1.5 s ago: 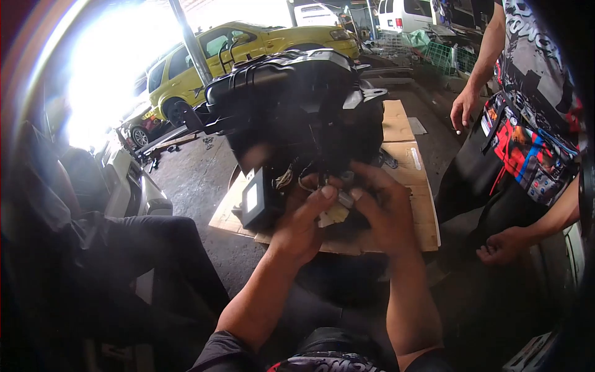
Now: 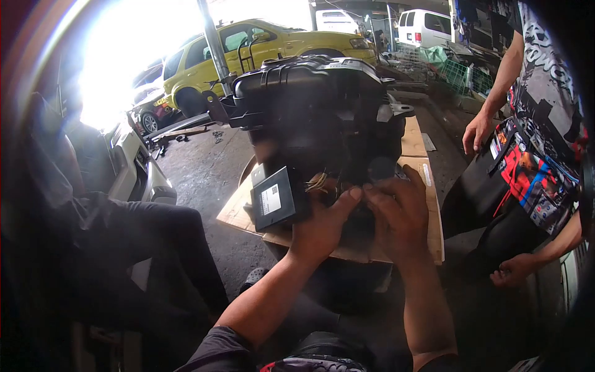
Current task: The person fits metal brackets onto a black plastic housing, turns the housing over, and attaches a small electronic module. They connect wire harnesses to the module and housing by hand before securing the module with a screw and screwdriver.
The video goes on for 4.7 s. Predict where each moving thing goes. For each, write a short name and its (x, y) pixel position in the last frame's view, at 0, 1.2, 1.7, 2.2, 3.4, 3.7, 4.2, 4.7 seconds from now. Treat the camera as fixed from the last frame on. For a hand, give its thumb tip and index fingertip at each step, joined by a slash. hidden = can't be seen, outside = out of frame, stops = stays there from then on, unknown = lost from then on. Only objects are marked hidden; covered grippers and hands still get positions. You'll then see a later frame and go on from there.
black electronic module with white label: (274, 198) (269, 198) (270, 206) (271, 199) (262, 188) (262, 191) (268, 192) (274, 202)
wire harness with plastic connectors: (342, 184) (338, 184) (338, 186) (341, 186) (335, 187) (336, 194) (338, 195) (352, 197)
left hand: (353, 188)/(346, 188) (344, 187)/(337, 178) (345, 194)/(336, 175) (349, 197)/(337, 175) (345, 189)/(343, 179) (333, 202)/(337, 175) (338, 205)/(341, 173) (356, 223)/(344, 185)
right hand: (375, 202)/(371, 192) (382, 194)/(374, 179) (381, 180)/(374, 174) (382, 200)/(380, 177) (375, 197)/(370, 172) (434, 197)/(433, 179) (387, 230)/(397, 206) (369, 226)/(383, 201)

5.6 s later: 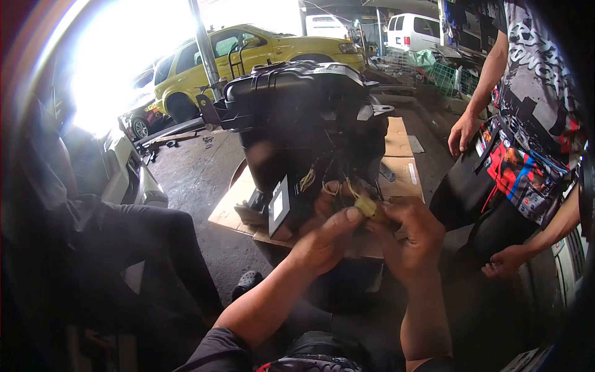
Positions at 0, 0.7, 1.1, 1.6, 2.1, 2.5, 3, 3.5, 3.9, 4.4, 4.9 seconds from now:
black electronic module with white label: (281, 206) (276, 201) (277, 199) (267, 197) (274, 194) (271, 193) (270, 197) (274, 201) (271, 201) stops
left hand: (351, 207)/(349, 186) (341, 196)/(342, 190) (345, 192)/(353, 188) (326, 204)/(332, 189) (342, 206)/(337, 189) (334, 199)/(336, 185) (349, 218)/(339, 192) (358, 216)/(341, 189) (354, 213)/(338, 188) (348, 212)/(330, 182) (345, 211)/(330, 187)
right hand: (370, 222)/(384, 211) (366, 219)/(377, 207) (364, 211)/(373, 200) (404, 196)/(407, 178) (368, 235)/(366, 215) (363, 213)/(368, 188) (360, 227)/(369, 198) (370, 227)/(377, 200) (361, 226)/(370, 202) (357, 222)/(365, 205) (356, 222)/(363, 206)

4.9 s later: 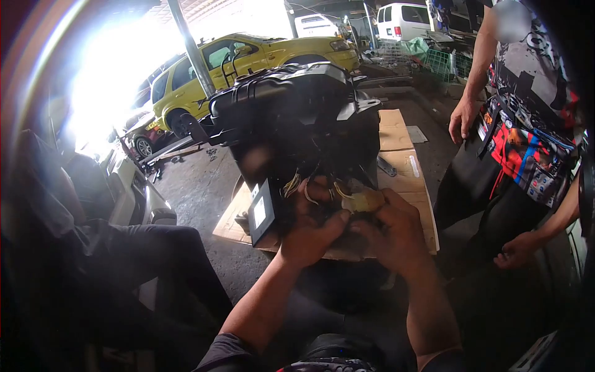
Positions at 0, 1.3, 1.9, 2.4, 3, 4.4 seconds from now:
black electronic module with white label: (262, 213) (260, 210) (259, 209) (264, 200) (234, 182) (276, 305)
wire harness with plastic connectors: (337, 191) (339, 189) (342, 189) (358, 172) (357, 178) hidden
left hand: (343, 215)/(324, 192) (340, 213)/(330, 196) (337, 199)/(336, 190) (312, 202)/(317, 179) (249, 205)/(274, 172) (269, 341)/(266, 278)
right hand: (354, 227)/(361, 209) (355, 223)/(361, 204) (357, 221)/(362, 202) (378, 193)/(377, 175) (377, 210)/(382, 186) (264, 320)/(249, 258)

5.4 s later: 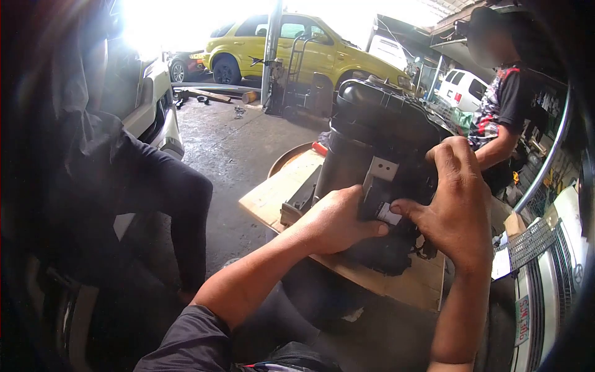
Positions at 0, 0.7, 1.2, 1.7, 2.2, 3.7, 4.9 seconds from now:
black electronic module with white label: (389, 210) (447, 216) (441, 230) (431, 228) (425, 227) (431, 228) (415, 221)
wire harness with plastic connectors: (424, 247) (424, 247) (424, 247) (424, 247) (468, 251) (451, 264) (458, 242)
left hand: (382, 230)/(366, 204) (440, 238)/(409, 215) (437, 215)/(462, 166) (418, 220)/(429, 167) (411, 221)/(429, 168) (410, 219)/(420, 164) (397, 209)/(413, 157)
right hand: (409, 203)/(436, 157) (466, 202)/(486, 181) (459, 214)/(479, 187) (473, 243)/(500, 206) (452, 240)/(476, 224) (448, 192)/(468, 186) (449, 260)/(477, 232)

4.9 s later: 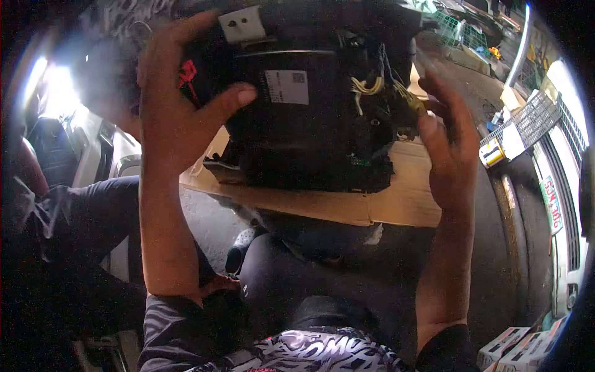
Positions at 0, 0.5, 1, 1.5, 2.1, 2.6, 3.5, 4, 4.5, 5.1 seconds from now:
black electronic module with white label: (285, 90) (288, 89) (250, 79) (289, 88) (294, 96) (305, 89) (293, 91) (301, 90) (316, 87) (303, 95)
wire harness with plastic connectors: (390, 93) (392, 91) (402, 100) stops
left hand: (245, 89)/(207, 17) (249, 96)/(212, 27) (246, 96)/(209, 18) (247, 90)/(204, 14) (259, 99)/(207, 30) (259, 98)/(206, 18) (259, 99)/(201, 20) (265, 107)/(211, 34) (265, 85)/(235, 21) (259, 105)/(236, 56)
right hand: (393, 129)/(430, 74) (405, 121)/(403, 83) (269, 157)/(263, 36) (418, 203)/(417, 194) (430, 187)/(431, 165) (434, 184)/(429, 165) (433, 179)/(431, 163) (434, 177)/(435, 162) (428, 183)/(430, 164) (431, 186)/(432, 165)

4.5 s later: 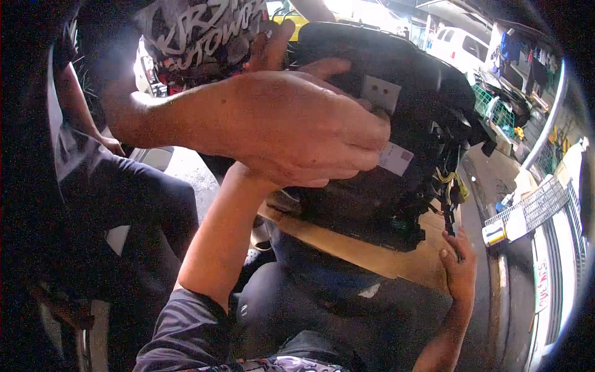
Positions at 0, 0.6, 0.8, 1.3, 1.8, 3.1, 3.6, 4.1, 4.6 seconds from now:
black electronic module with white label: (396, 159) (372, 156) (362, 153) (365, 134) (388, 141) (371, 152) (361, 155) (372, 150) (378, 155)
wire harness with plastic connectors: (450, 185) (450, 185) (450, 185) (450, 185) (450, 185) (450, 185) (421, 188) (422, 175) (430, 183)
left hand: (354, 140)/(353, 75) (334, 151)/(330, 101) (326, 149)/(322, 101) (328, 142)/(326, 98) (333, 148)/(330, 107) (332, 133)/(341, 108) (315, 103)/(338, 81) (314, 137)/(352, 112) (347, 167)/(356, 120)
right hand: (442, 251)/(445, 236) (443, 254)/(447, 237) (444, 255)/(448, 237) (442, 252)/(444, 237) (440, 253)/(445, 238) (416, 269)/(430, 235) (406, 235)/(427, 205) (437, 216)/(450, 193) (457, 244)/(474, 216)

